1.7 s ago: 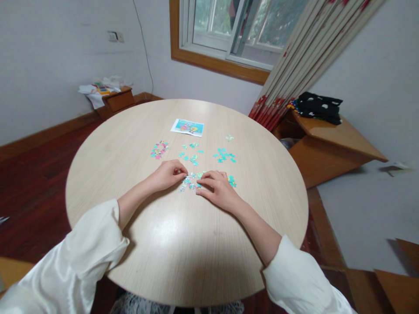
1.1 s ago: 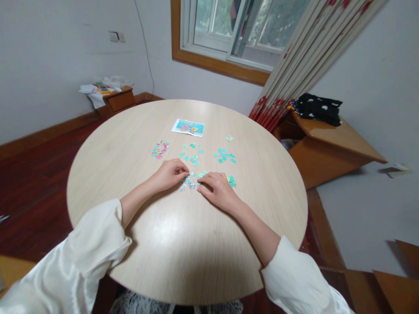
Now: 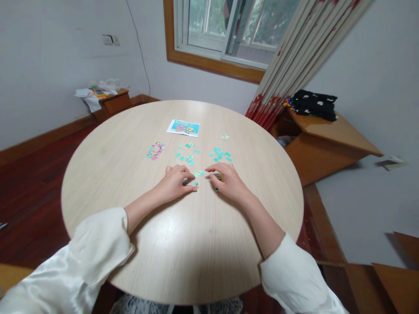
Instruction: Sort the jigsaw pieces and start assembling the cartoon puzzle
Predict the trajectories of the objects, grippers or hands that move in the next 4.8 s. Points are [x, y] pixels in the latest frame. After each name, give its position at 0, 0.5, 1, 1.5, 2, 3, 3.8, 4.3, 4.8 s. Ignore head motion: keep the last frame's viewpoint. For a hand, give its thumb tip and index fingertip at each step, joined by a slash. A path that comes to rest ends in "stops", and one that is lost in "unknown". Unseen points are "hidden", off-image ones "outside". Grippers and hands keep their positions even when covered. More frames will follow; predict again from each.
teal and white jigsaw piece: [195, 184] [202, 183] [208, 181] [207, 183] [188, 185] [181, 186] stops
left hand: [197, 188]/[193, 184] [202, 186]/[202, 184] [208, 183]/[209, 183] [207, 185]/[207, 183] [188, 188]/[189, 185] [177, 165]/[170, 173] [175, 179]/[175, 179] [176, 189]/[173, 187] [180, 188]/[182, 185]
right hand: [211, 176]/[204, 174] [221, 191]/[215, 176] [221, 191]/[214, 178] [220, 191]/[214, 177] [226, 176]/[218, 181] [223, 180]/[213, 186] stops

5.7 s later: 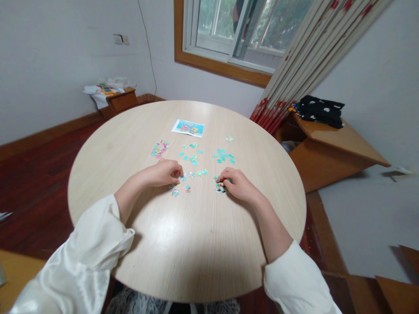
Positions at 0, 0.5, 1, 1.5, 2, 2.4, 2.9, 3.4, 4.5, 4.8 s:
blue and pink jigsaw piece: [175, 192] [175, 192] [175, 192] [175, 192] [175, 192] [175, 192] [175, 192] [175, 192] [194, 195] [206, 181]
left hand: [177, 181]/[180, 180] [179, 174]/[184, 174] [173, 181]/[186, 178] [182, 177]/[195, 176] [180, 167]/[190, 169] [170, 174]/[183, 178] [170, 176]/[182, 180] [174, 178]/[169, 175] [191, 172]/[185, 175] [203, 178]/[202, 178]
right hand: [226, 181]/[216, 185] [225, 181]/[216, 185] [226, 181]/[216, 185] [215, 177]/[207, 171] [208, 179]/[201, 173] [207, 180]/[200, 176] [196, 193]/[188, 190] [187, 202]/[179, 191] [197, 197]/[192, 195] [208, 180]/[209, 177]

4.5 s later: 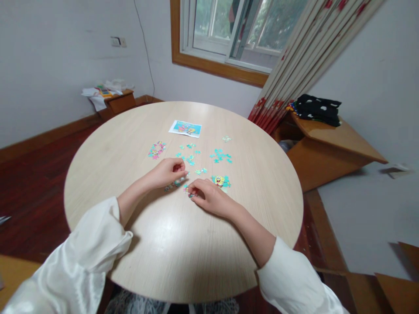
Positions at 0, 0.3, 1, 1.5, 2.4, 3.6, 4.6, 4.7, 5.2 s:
blue and pink jigsaw piece: [191, 195] [202, 181] [207, 181] [209, 186] stops
left hand: [188, 172]/[181, 175] [200, 178]/[199, 178] [207, 182]/[207, 182] [209, 186]/[208, 187] [211, 186]/[210, 187] [210, 185]/[210, 187] [198, 178]/[205, 182] [199, 178]/[208, 181] [203, 181]/[209, 185]
right hand: [194, 197]/[188, 195] [204, 179]/[205, 177] [207, 180]/[209, 175] [216, 170]/[214, 169] [216, 173]/[212, 171] [216, 181]/[212, 171] [222, 174]/[216, 169] stops

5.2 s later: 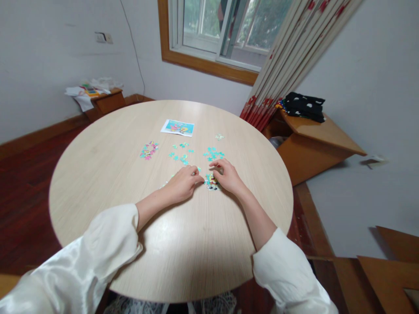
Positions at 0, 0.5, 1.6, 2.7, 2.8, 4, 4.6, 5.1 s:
partly assembled cartoon puzzle section: [213, 181] [213, 181] [213, 181] [213, 181] [213, 181] [201, 184] stops
blue and pink jigsaw piece: [206, 182] [206, 182] [206, 182] [205, 181] [205, 182] [191, 184] stops
pink and teal jigsaw piece: hidden [180, 187] [180, 186] [182, 183] [182, 182] [188, 180] [187, 179] [190, 178]
left hand: [197, 180]/[204, 184] [169, 163]/[175, 164] [179, 188]/[181, 187] [182, 186]/[182, 183] [183, 185]/[182, 184] [186, 177]/[190, 180] stops
right hand: [216, 172]/[209, 168] [215, 172]/[209, 169] [215, 174]/[207, 171] [211, 191]/[206, 173] [210, 192]/[205, 175] [197, 196]/[192, 178] stops

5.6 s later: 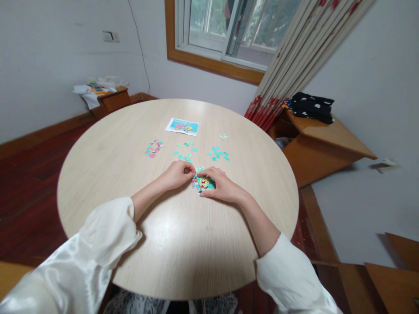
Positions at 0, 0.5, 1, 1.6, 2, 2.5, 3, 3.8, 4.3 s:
pale multicolored jigsaw piece: hidden hidden hidden hidden hidden hidden [178, 175] [178, 173] [187, 176]
left hand: [192, 175]/[195, 177] [193, 177]/[194, 178] [193, 178]/[195, 179] [183, 163]/[180, 169] [180, 166]/[177, 171] [179, 165]/[177, 171] [171, 171]/[173, 173] [178, 177]/[179, 174] [187, 172]/[186, 174]
right hand: [201, 195]/[196, 177] [201, 195]/[196, 177] [201, 195]/[196, 176] [201, 196]/[197, 178] [202, 184]/[196, 179] [205, 182]/[196, 181] [211, 175]/[202, 175] [211, 173]/[205, 175] [200, 185]/[196, 181]

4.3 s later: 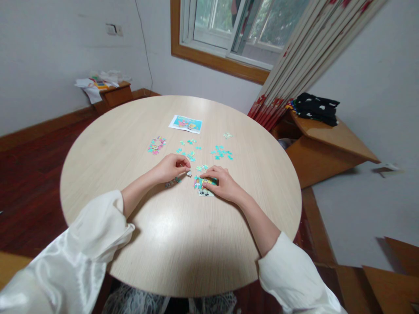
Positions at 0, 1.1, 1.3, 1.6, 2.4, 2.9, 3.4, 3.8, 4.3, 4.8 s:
pale multicolored jigsaw piece: [189, 174] [197, 173] stops
left hand: [190, 170]/[189, 172] [195, 172]/[197, 175] [195, 172]/[197, 175] [196, 172]/[198, 176] [198, 173]/[199, 176] [195, 171]/[198, 173] stops

